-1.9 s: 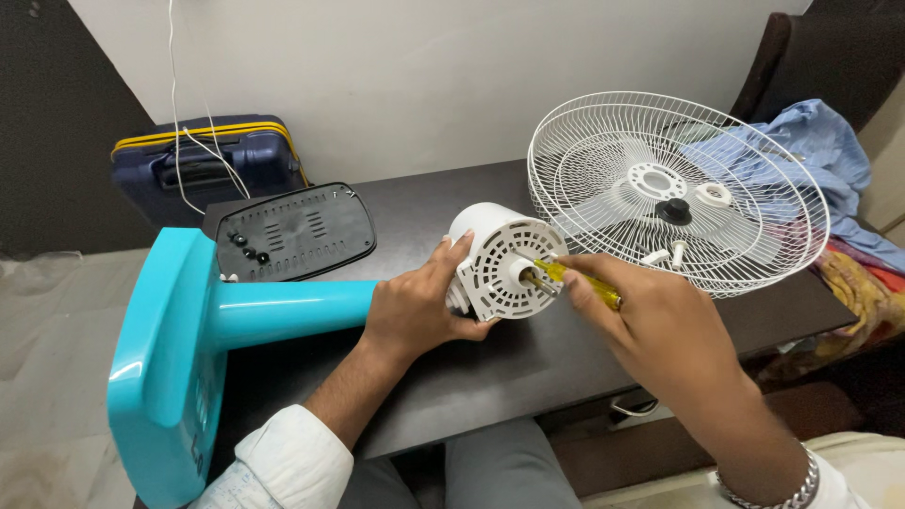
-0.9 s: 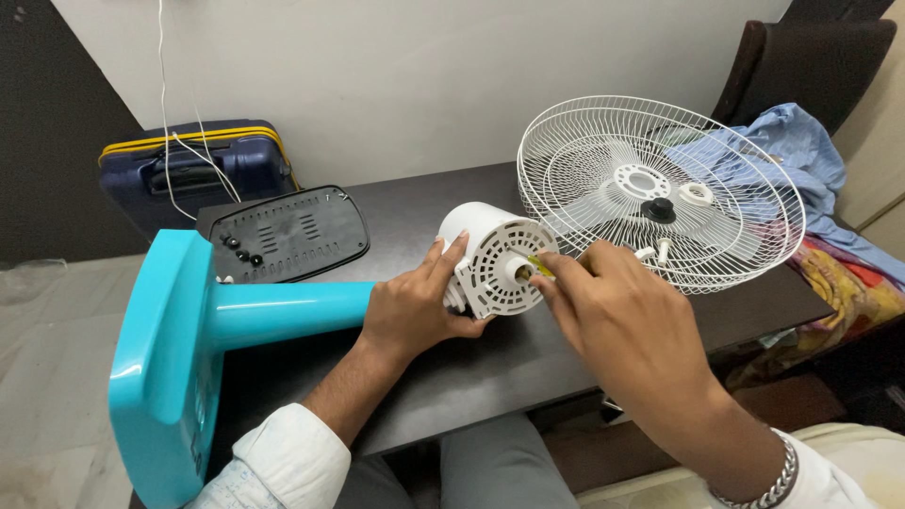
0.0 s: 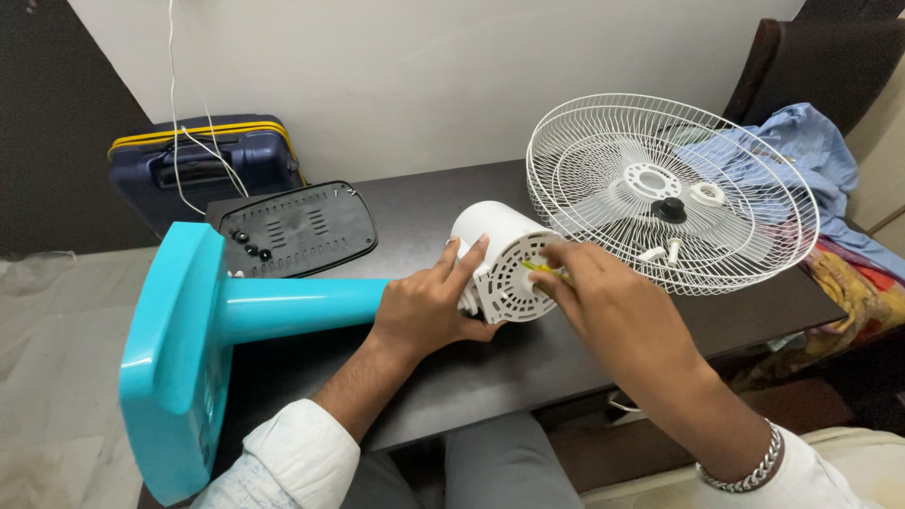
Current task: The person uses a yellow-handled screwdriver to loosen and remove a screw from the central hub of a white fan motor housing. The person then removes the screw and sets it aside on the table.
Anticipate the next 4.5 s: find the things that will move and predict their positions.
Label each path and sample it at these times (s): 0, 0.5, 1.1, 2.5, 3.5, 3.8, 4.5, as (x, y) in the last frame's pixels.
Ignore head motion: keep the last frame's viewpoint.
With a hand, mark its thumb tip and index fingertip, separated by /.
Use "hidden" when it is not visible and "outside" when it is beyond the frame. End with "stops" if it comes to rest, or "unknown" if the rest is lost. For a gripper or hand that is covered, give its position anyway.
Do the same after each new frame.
yellow-handled screwdriver: (543, 269) (604, 285) (581, 277) (568, 278) (576, 234) (577, 234) (623, 205)
left hand: (501, 324)/(483, 237) (496, 312)/(473, 230) (497, 313)/(472, 231) (498, 318)/(477, 228) (497, 282)/(475, 202) (531, 304)/(489, 195) (530, 316)/(511, 214)
right hand: (535, 282)/(551, 250) (598, 301)/(599, 273) (570, 286)/(579, 270) (565, 295)/(571, 271) (542, 267)/(556, 217) (544, 277)/(557, 219) (635, 189)/(612, 191)

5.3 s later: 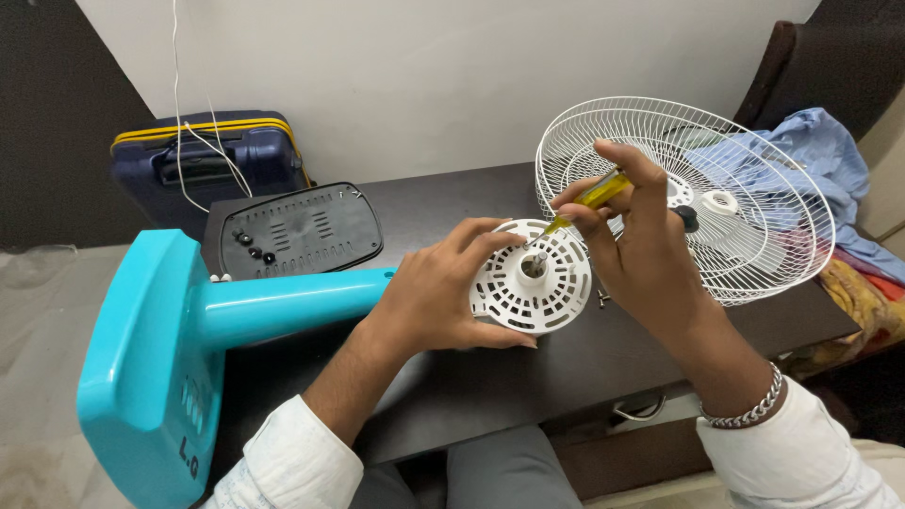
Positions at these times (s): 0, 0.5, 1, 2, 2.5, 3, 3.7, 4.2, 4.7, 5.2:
yellow-handled screwdriver: (583, 205) (574, 197) (568, 198) (536, 178) (541, 175) (534, 168) (536, 157) (539, 157) (531, 153) (522, 154)
left hand: (532, 347)/(519, 240) (533, 343)/(518, 239) (531, 344)/(521, 240) (509, 219)/(520, 207) (519, 215)/(522, 205) (521, 197)/(528, 166) (527, 176)/(528, 139) (532, 178)/(526, 168) (518, 164)/(519, 110) (528, 166)/(514, 151)
right hand: (565, 211)/(600, 147) (557, 209)/(587, 140) (549, 214)/(571, 146) (526, 194)/(519, 118) (523, 162)/(528, 119) (529, 149)/(515, 81) (534, 130)/(521, 106) (522, 140)/(520, 80) (529, 127)/(512, 98) (518, 144)/(509, 98)

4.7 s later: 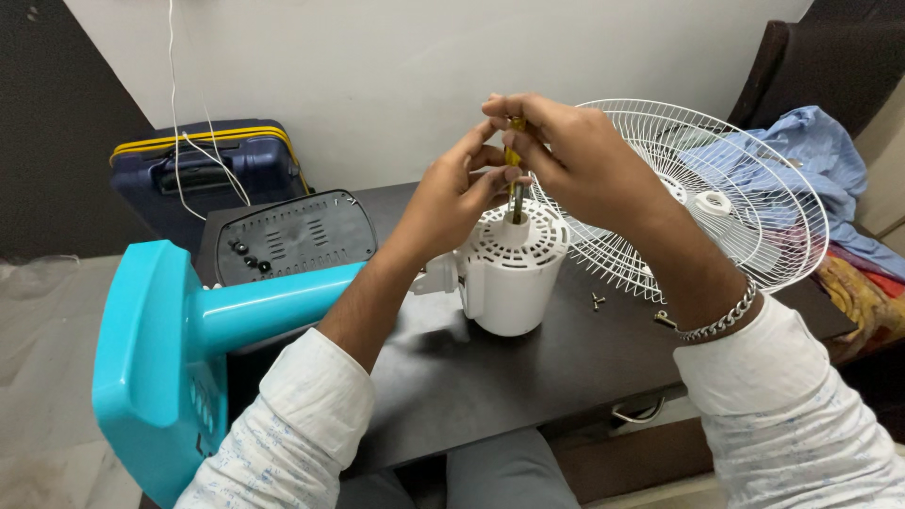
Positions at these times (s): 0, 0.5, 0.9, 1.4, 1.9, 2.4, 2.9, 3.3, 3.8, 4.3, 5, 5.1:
left hand: (504, 170)/(503, 116) (513, 172)/(500, 157) (515, 185)/(528, 170) (514, 174)/(521, 154) (511, 179)/(511, 169) (519, 190)/(528, 180) (516, 181)/(529, 177) (521, 182)/(507, 174) (521, 181)/(505, 170) (518, 187)/(520, 167) (512, 299)/(484, 192) (516, 311)/(489, 199)
right hand: (511, 133)/(493, 106) (500, 150)/(491, 106) (509, 131)/(503, 99) (509, 139)/(497, 87) (492, 157)/(488, 121) (519, 141)/(496, 101) (505, 148)/(488, 76) (505, 134)/(510, 93) (504, 147)/(496, 88) (500, 146)/(504, 93) (482, 164)/(484, 80) (495, 156)/(497, 95)

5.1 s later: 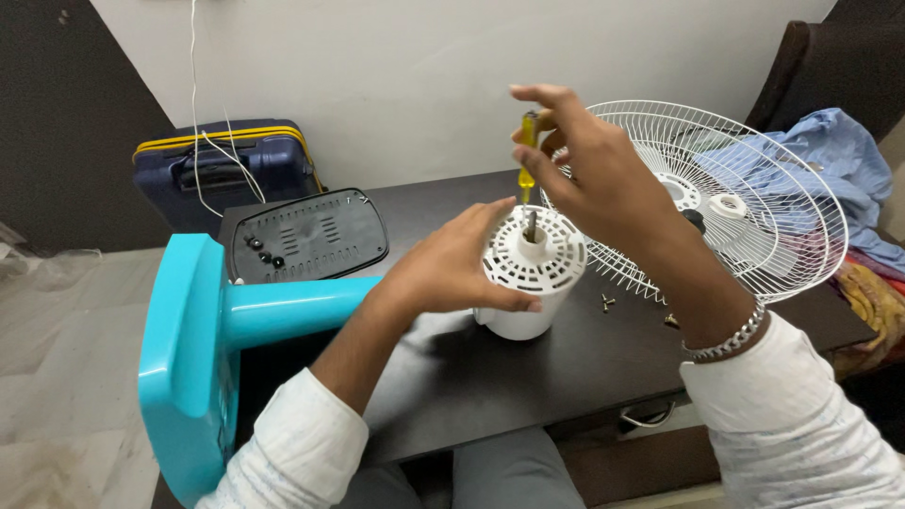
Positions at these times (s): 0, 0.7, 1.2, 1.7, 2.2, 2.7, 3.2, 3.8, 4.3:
yellow-handled screwdriver: (527, 167) (562, 196) (632, 151) (600, 263) (571, 270) (575, 275) (565, 293) (581, 290) (568, 287)
white fan motor housing: (529, 271) (541, 271) (541, 273) (540, 278) (514, 277) (515, 279) (511, 269) stops
left hand: (533, 310)/(507, 198) (541, 340)/(513, 213) (541, 344)/(516, 216) (532, 344)/(520, 217) (498, 326)/(504, 228) (499, 329)/(505, 262) (497, 310)/(519, 235) (491, 305)/(499, 272) (490, 305)/(497, 275)
right hand: (517, 155)/(519, 95) (570, 198)/(563, 142) (604, 157)/(612, 118) (579, 355)/(571, 240) (525, 314)/(557, 254) (527, 316)/(563, 267) (531, 308)/(554, 270) (566, 311)/(552, 270) (522, 310)/(553, 294)

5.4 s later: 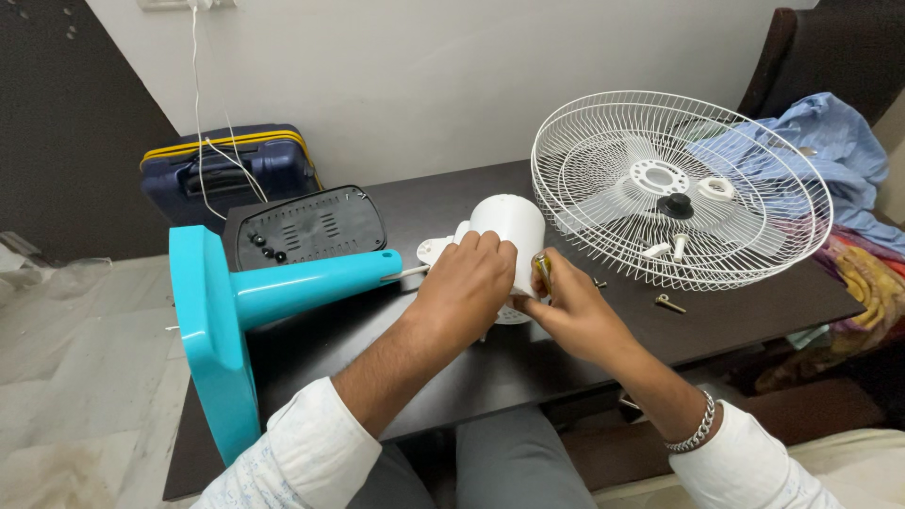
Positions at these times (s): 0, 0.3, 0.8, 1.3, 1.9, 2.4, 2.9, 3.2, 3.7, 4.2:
yellow-handled screwdriver: (543, 274) (543, 272) (554, 259) (562, 251) (514, 265) (512, 253) (553, 256) (560, 251) (558, 249) (562, 243)
white fan motor housing: (508, 252) (507, 255) (493, 255) (493, 248) (480, 245) (481, 243) (487, 243) (484, 241) (482, 241) (486, 249)
left hand: (490, 293)/(496, 269) (487, 294)/(496, 263) (458, 317)/(452, 271) (467, 299)/(456, 270) (466, 298)/(460, 276) (456, 293)/(455, 271) (452, 308)/(457, 252) (471, 315)/(475, 236) (484, 314)/(472, 227) (477, 292)/(454, 220)
right hand: (512, 300)/(540, 288) (510, 295)/(541, 288) (515, 289)/(536, 274) (517, 282)/(545, 258) (480, 292)/(494, 231) (483, 281)/(506, 232) (512, 282)/(538, 242) (532, 257)/(552, 257) (519, 254)/(540, 254) (513, 246)/(541, 248)

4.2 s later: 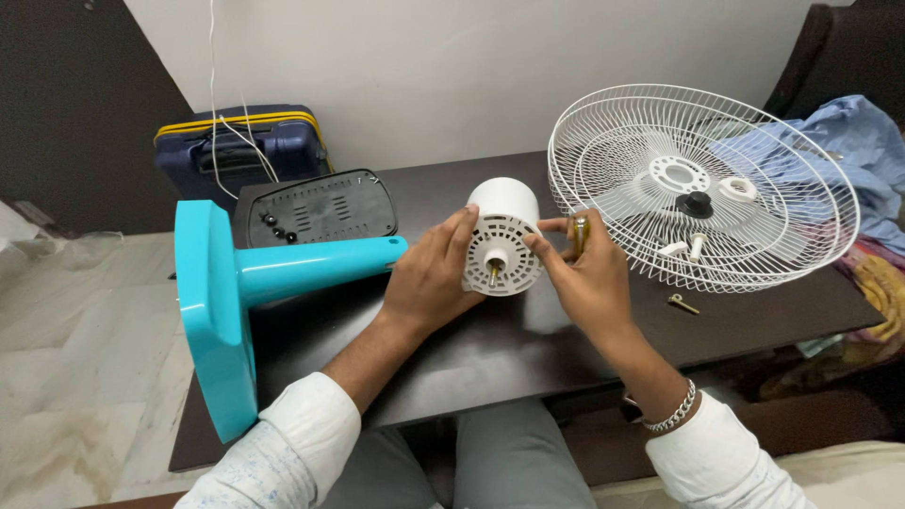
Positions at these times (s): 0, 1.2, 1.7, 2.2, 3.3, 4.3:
yellow-handled screwdriver: (580, 235) (528, 222) (520, 220) (519, 229) (528, 204) (534, 226)
white fan motor housing: (502, 238) (514, 248) stops
left hand: (490, 281)/(471, 206) (505, 282)/(483, 196) (505, 284)/(487, 200) (499, 285)/(487, 195) (504, 284)/(477, 189) (499, 287)/(471, 184)
right hand: (530, 235)/(558, 238) (518, 238)/(518, 218) (526, 242)/(515, 212) (527, 244)/(512, 217) (522, 226)/(502, 199) (530, 231)/(506, 219)

